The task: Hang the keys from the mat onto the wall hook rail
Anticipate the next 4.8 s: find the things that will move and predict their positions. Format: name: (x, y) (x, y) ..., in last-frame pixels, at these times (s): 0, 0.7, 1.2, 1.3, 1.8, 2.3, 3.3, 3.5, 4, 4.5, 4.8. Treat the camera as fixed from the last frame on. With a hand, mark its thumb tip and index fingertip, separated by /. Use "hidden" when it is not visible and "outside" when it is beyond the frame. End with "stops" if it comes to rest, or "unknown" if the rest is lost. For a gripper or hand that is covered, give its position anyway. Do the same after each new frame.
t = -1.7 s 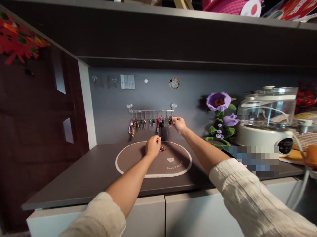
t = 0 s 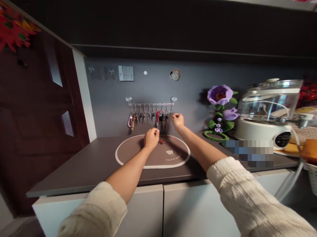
small reddish-brown key: (162, 142) (162, 142) (162, 142) (162, 142) (162, 141) (162, 138) (166, 135) (169, 132) (176, 115) (173, 113) (172, 115)
left hand: (158, 131)/(159, 133) (158, 137)/(160, 137) (159, 141)/(160, 142) (159, 141)/(160, 141) (158, 136)/(159, 137) (157, 131)/(160, 132) (163, 131)/(163, 133) (161, 133)/(162, 135) (162, 136)/(163, 138) stops

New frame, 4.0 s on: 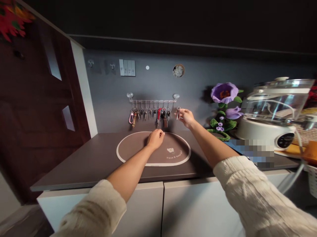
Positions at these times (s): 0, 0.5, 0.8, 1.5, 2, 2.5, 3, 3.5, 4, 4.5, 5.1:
keys with pink loop strap: (131, 118) (131, 118) (131, 118) (131, 118) (131, 118) (131, 118) (133, 114) (134, 112) (136, 95) (145, 140) (145, 140)
keys with tan strap: (135, 118) (135, 118) (135, 118) (135, 118) (135, 118) (135, 118) (137, 115) (138, 112) (140, 98) (136, 144) (136, 144)
silver key bunch: (145, 115) (145, 115) (145, 115) (145, 115) (145, 115) (145, 115) (145, 115) (146, 114) (144, 104) hidden hidden
small silver keys: (150, 114) (150, 114) (150, 114) (150, 114) (150, 114) (150, 114) (150, 114) (150, 114) (150, 114) (150, 114) (153, 104)
short dark key: (155, 113) (155, 113) (155, 113) (155, 113) (155, 113) (155, 113) (155, 113) (155, 113) (155, 113) (155, 113) (157, 104)
keys with red strap: (159, 115) (159, 115) (159, 115) (159, 115) (159, 115) (159, 115) (159, 115) (159, 115) (159, 115) (159, 115) (161, 102)
black car key with brown fob: (164, 117) (164, 117) (164, 117) (164, 117) (164, 117) (164, 117) (164, 117) (167, 112) (167, 100) (161, 141) (161, 141)
dark keys on ring: (168, 115) (168, 115) (168, 115) (168, 115) (168, 115) (168, 115) (170, 114) (171, 111) (170, 95) hidden hidden
small reddish-brown key: (178, 114) (176, 111) (175, 114) (175, 114) (175, 114) (175, 114) (175, 113) (175, 110) (174, 94) hidden hidden
left hand: (163, 133)/(164, 136) (163, 133)/(164, 136) (163, 133)/(163, 136) (163, 133)/(162, 129) (152, 137)/(139, 110) (136, 136)/(123, 117) (144, 115)/(133, 111) (145, 109)/(137, 110) (147, 102)/(138, 93) (149, 135)/(149, 131) (154, 106)/(156, 107)
right hand: (178, 110)/(179, 111) (176, 109)/(175, 108) (174, 111)/(174, 110) (178, 118)/(179, 116) (171, 127)/(183, 108) (169, 133)/(174, 116) (166, 113)/(178, 111) (162, 108)/(177, 107) (163, 97)/(174, 90) (158, 130)/(161, 125) (158, 102)/(158, 104)

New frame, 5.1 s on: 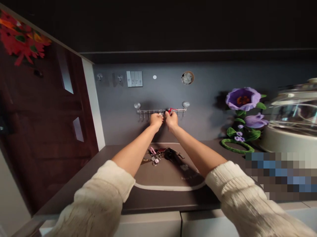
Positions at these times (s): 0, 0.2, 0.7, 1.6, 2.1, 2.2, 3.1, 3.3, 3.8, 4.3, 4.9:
keys with pink loop strap: (154, 155) (154, 155) (154, 155) (154, 155) (154, 155) (154, 155) (154, 155) (154, 153) (153, 152) (149, 153) (148, 152)
keys with red strap: (170, 112) (170, 111) (184, 159) stops
left hand: (162, 116)/(164, 117) (162, 115)/(163, 114) (164, 144)/(158, 147) (146, 143)/(142, 151) (147, 148)/(148, 150) (148, 150)/(149, 151) (149, 149)/(150, 150) (148, 148)/(151, 149) (151, 147)/(154, 146) (149, 144)/(150, 145) (148, 141)/(149, 142)
right hand: (166, 112)/(166, 114) (165, 112)/(166, 115) (166, 147)/(168, 149) (164, 140)/(163, 148) (157, 144)/(156, 143) (157, 148)/(157, 148) (158, 150)/(159, 150) (159, 146)/(158, 146) (157, 144)/(155, 139) (154, 144)/(154, 143) (152, 143)/(153, 144)

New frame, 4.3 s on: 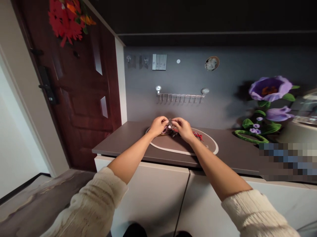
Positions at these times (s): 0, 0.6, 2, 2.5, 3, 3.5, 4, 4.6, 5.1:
keys with pink loop strap: (167, 128) (167, 127) (158, 107) stops
keys with tan strap: (162, 134) (162, 134) (162, 134) (162, 134) (162, 134) (162, 134) (162, 134) (170, 133) (165, 131)
left hand: (168, 121)/(168, 123) (167, 118)/(167, 120) (151, 114)/(154, 117) (151, 114)/(153, 117) (151, 115)/(154, 118) (161, 120)/(162, 121) (173, 127)/(171, 129) (172, 130)/(171, 132) (172, 125)/(171, 127)
right hand: (172, 122)/(171, 121) (171, 120)/(171, 122) (162, 101)/(162, 102) (161, 102)/(160, 104) (164, 103)/(163, 105) (174, 114)/(174, 114) (178, 128)/(175, 129) (177, 129)/(175, 129) (174, 129)/(174, 128)

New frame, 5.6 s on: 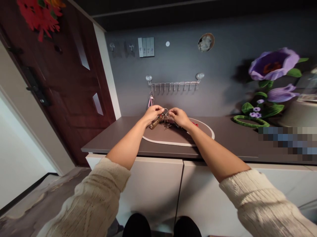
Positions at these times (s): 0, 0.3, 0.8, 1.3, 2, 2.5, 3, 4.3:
keys with tan strap: (158, 121) (159, 120) (161, 120) (162, 119) (157, 104) (156, 100) (156, 103) (154, 101)
left hand: (165, 109)/(164, 111) (164, 107)/(162, 109) (166, 107)/(163, 109) (165, 109)/(164, 110) (147, 107)/(149, 108) (148, 108)/(149, 108) (149, 108)/(149, 109) (163, 124)/(163, 122)
right hand: (169, 113)/(168, 113) (168, 111)/(167, 111) (168, 110)/(169, 111) (168, 109)/(169, 111) (162, 92)/(162, 94) (160, 89)/(158, 92) (160, 93)/(159, 95) (169, 117)/(168, 119)

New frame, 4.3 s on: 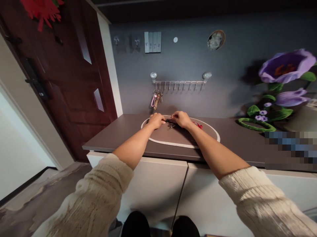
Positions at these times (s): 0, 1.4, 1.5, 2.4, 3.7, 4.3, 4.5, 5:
small black-headed keys: hidden (167, 114) (167, 112) (168, 111) (169, 94) (165, 94) (165, 96) (163, 97)
left hand: (166, 124)/(166, 122) (166, 110)/(167, 111) (165, 109)/(167, 110) (165, 107)/(167, 111) (161, 113)/(162, 117) (161, 113)/(162, 117) (161, 113)/(162, 117) (165, 114)/(164, 116)
right hand: (173, 117)/(171, 118) (169, 115)/(169, 114) (169, 114)/(169, 114) (171, 109)/(170, 109) (171, 90)/(170, 92) (170, 89)/(167, 90) (169, 91)/(167, 91) (171, 92)/(170, 93)

